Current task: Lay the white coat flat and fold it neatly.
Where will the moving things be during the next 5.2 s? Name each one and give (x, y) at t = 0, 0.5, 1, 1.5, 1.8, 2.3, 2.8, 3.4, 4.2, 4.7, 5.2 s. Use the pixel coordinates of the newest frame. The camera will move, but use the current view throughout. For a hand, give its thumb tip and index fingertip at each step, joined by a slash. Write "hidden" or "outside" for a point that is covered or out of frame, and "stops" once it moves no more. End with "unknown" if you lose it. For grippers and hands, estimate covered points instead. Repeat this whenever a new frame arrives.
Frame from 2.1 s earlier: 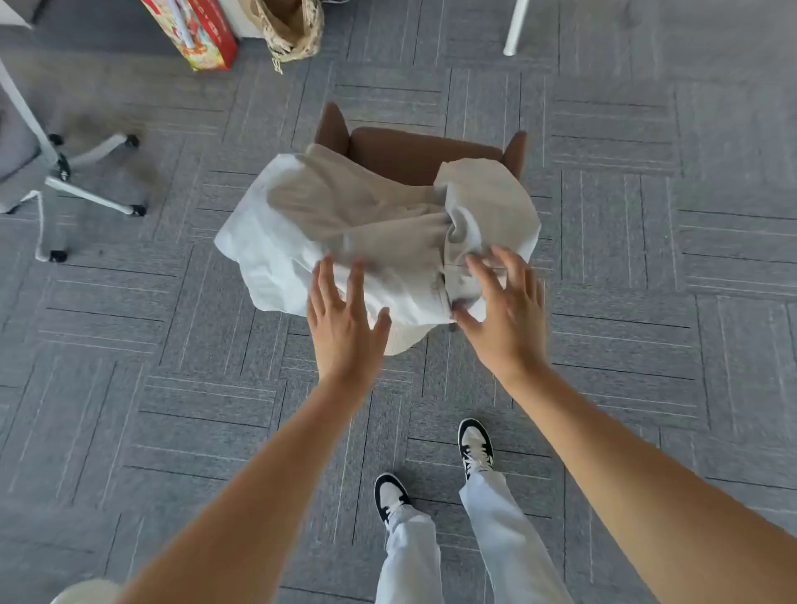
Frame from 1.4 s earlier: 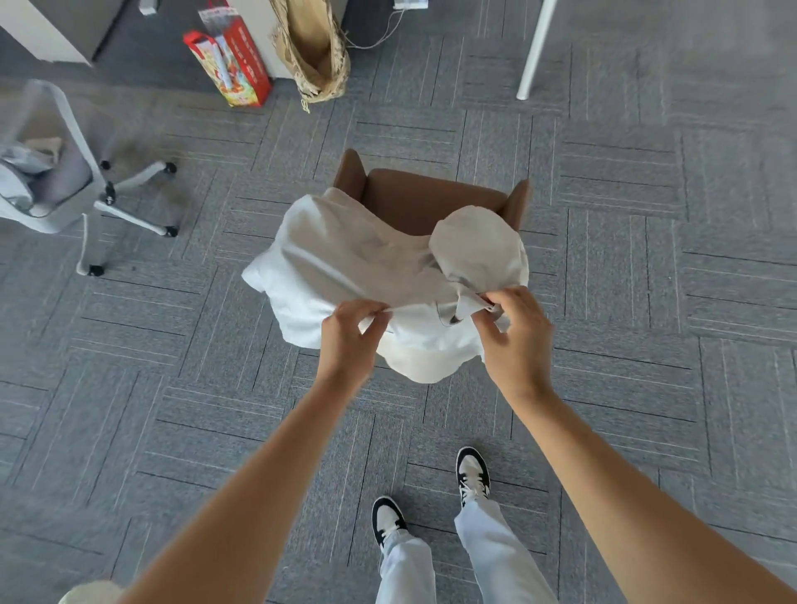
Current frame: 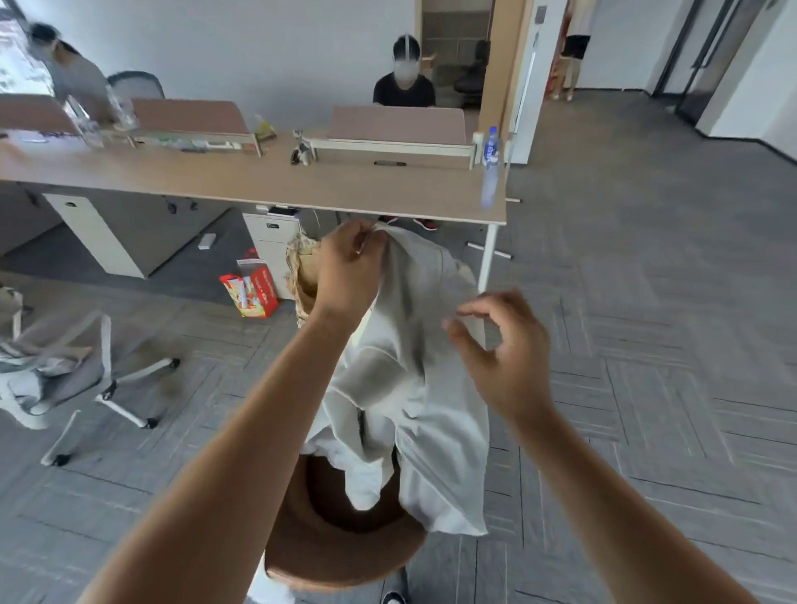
white zip-up coat: (401, 380) (437, 274) (516, 233) (582, 199) (579, 186) (535, 163) (508, 147) (470, 153) (411, 126) (396, 119) (386, 96)
left hand: (376, 238)/(381, 249) (433, 149)/(442, 155) (503, 122)/(510, 126) (552, 132)/(553, 130) (564, 142)/(559, 136) (523, 99)/(526, 100) (496, 79)/(505, 75) (425, 104)/(432, 99) (394, 142)/(394, 143) (354, 80)/(359, 71) (356, 23)/(360, 18)
right hand: (452, 319)/(463, 314) (469, 234)/(468, 239) (539, 185)/(552, 194) (584, 125)/(592, 133) (572, 101)/(579, 108) (536, 98)/(541, 102) (508, 124)/(510, 128) (465, 74)/(465, 78) (414, 41)/(411, 42) (412, 43)/(409, 45) (421, 23)/(419, 24)

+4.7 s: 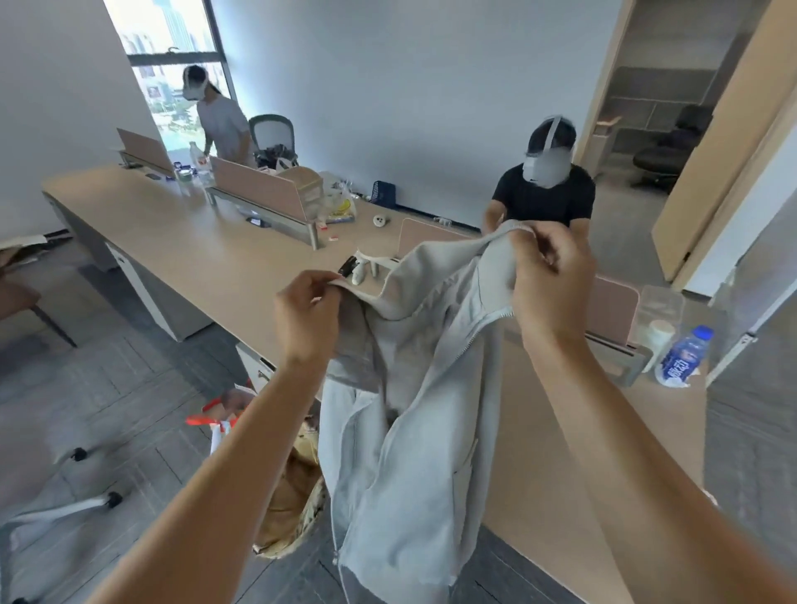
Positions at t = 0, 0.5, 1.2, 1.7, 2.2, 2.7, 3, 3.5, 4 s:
white zip-up coat: (417, 417) (420, 316) (477, 338) (469, 374) (472, 393) (501, 412) (499, 405) (481, 396) (429, 369)
left hand: (328, 297)/(343, 280) (393, 145)/(403, 136) (485, 242)/(486, 241) (488, 321)/(490, 316) (492, 374)/(494, 358) (527, 388)/(530, 369) (503, 365)/(505, 350) (463, 355)/(462, 340) (418, 327)/(422, 315)
right hand: (519, 235)/(510, 236) (573, 170)/(567, 170) (561, 264)/(557, 265) (516, 347)/(528, 349) (506, 381)/(527, 374) (551, 392)/(571, 385) (540, 382)/(561, 379) (487, 371)/(507, 365) (440, 343)/(460, 340)

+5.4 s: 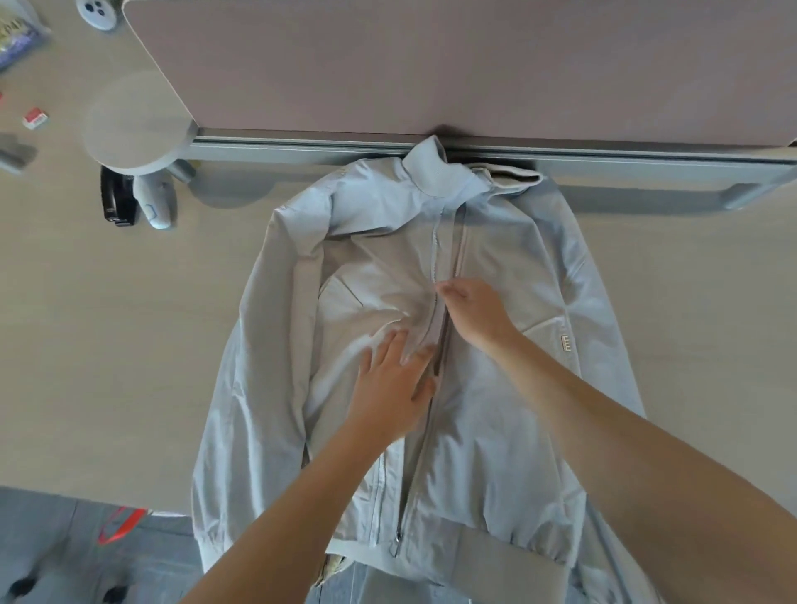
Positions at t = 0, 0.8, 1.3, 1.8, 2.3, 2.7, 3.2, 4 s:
white zip-up coat: (430, 355) (417, 377) (432, 380) (439, 395) (438, 415) (447, 422) (446, 413) (436, 463)
left hand: (430, 375)/(430, 344) (416, 490)/(412, 443) (441, 502)/(432, 467) (433, 560)/(417, 519) (438, 575)/(409, 531) (459, 589)/(436, 543) (415, 548)/(420, 509) outside/(428, 547)
right hand: (445, 285)/(449, 311) (428, 379)/(422, 379) (444, 404)/(437, 401) (423, 467)/(436, 480) (428, 499)/(419, 478) (440, 496)/(432, 486) outside/(453, 590) outside

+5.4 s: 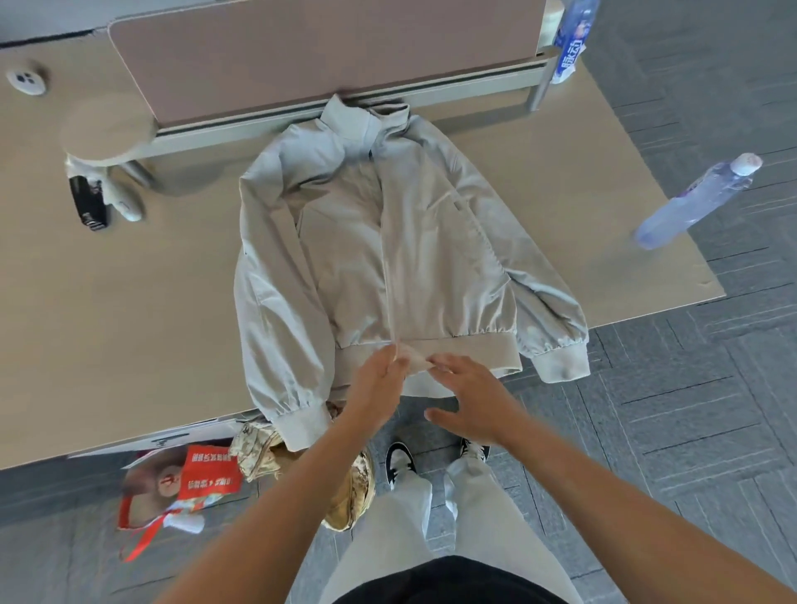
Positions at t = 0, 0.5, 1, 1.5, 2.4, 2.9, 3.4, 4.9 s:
white zip-up coat: (392, 255) (388, 259) (392, 247) (392, 240) (383, 231) (392, 251) (393, 243) (381, 252)
left hand: (405, 354)/(414, 355) (395, 302)/(381, 292) (387, 218)/(375, 214) (389, 209)/(387, 210) (353, 151)/(340, 143) (377, 211)/(363, 193) (363, 165)/(355, 136) (346, 193)/(342, 177)
right hand: (425, 408)/(426, 366) (432, 327)/(430, 302) (406, 194)/(401, 180) (378, 164)/(372, 148) (382, 151)/(385, 132) (405, 200)/(409, 172) (387, 158)/(393, 133) (364, 176)/(362, 157)

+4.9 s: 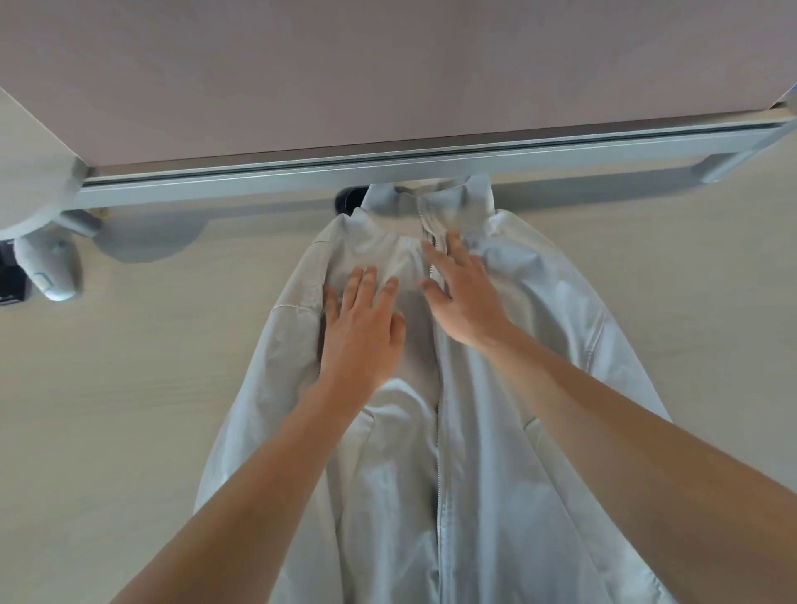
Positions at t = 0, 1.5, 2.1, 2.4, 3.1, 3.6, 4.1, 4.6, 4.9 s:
white zip-up coat: (436, 423) (447, 443) (446, 428) (446, 427) (445, 440) (451, 424) (450, 459) (429, 486) (375, 500)
left hand: (391, 312)/(387, 276) (453, 390)/(429, 347) (446, 391)/(427, 345) (446, 391)/(427, 345) (437, 391)/(429, 344) (432, 394)/(422, 348) outside/(259, 570) outside outside
right hand: (423, 280)/(423, 242) (465, 333)/(466, 292) (428, 272)/(430, 238) (434, 276)/(441, 238) (422, 284)/(438, 237) (436, 304)/(442, 262) (296, 501)/(278, 448) (220, 555)/(190, 497) (121, 525)/(102, 470)

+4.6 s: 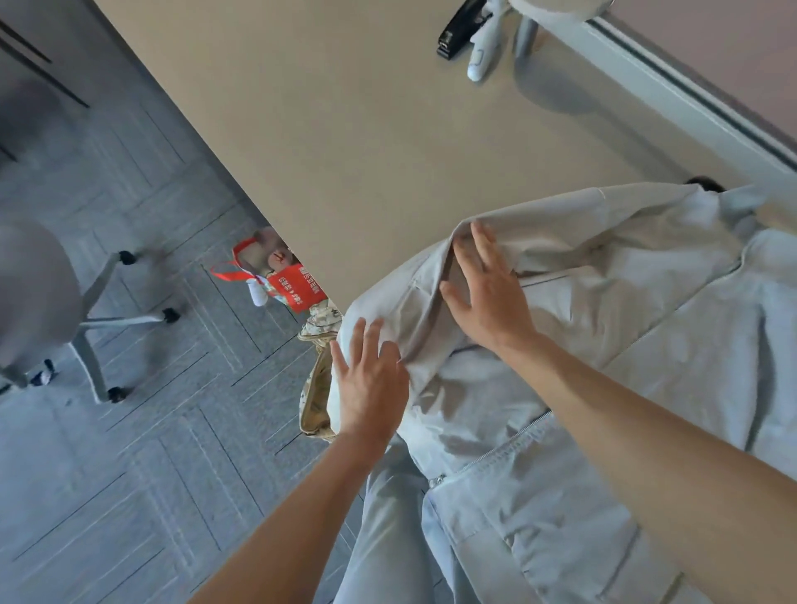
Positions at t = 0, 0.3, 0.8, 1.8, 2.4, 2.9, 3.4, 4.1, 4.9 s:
white zip-up coat: (598, 380) (584, 342) (564, 282) (537, 253) (559, 288) (570, 360) (559, 387) (560, 384) (581, 397)
left hand: (390, 369)/(391, 365) (342, 258)/(344, 254) (359, 181)/(353, 150) (380, 180)/(376, 152) (436, 229)/(438, 199) (459, 314)/(469, 271) (413, 458)/(439, 410) (471, 444)/(493, 394) (614, 548)/(658, 503)
right hand: (446, 281)/(461, 239) (439, 211)/(451, 178) (425, 197)/(435, 165) (407, 188)/(448, 159) (484, 237)/(514, 216) (515, 368)/(550, 347) (456, 489)/(498, 461) (528, 512)/(574, 501) outside

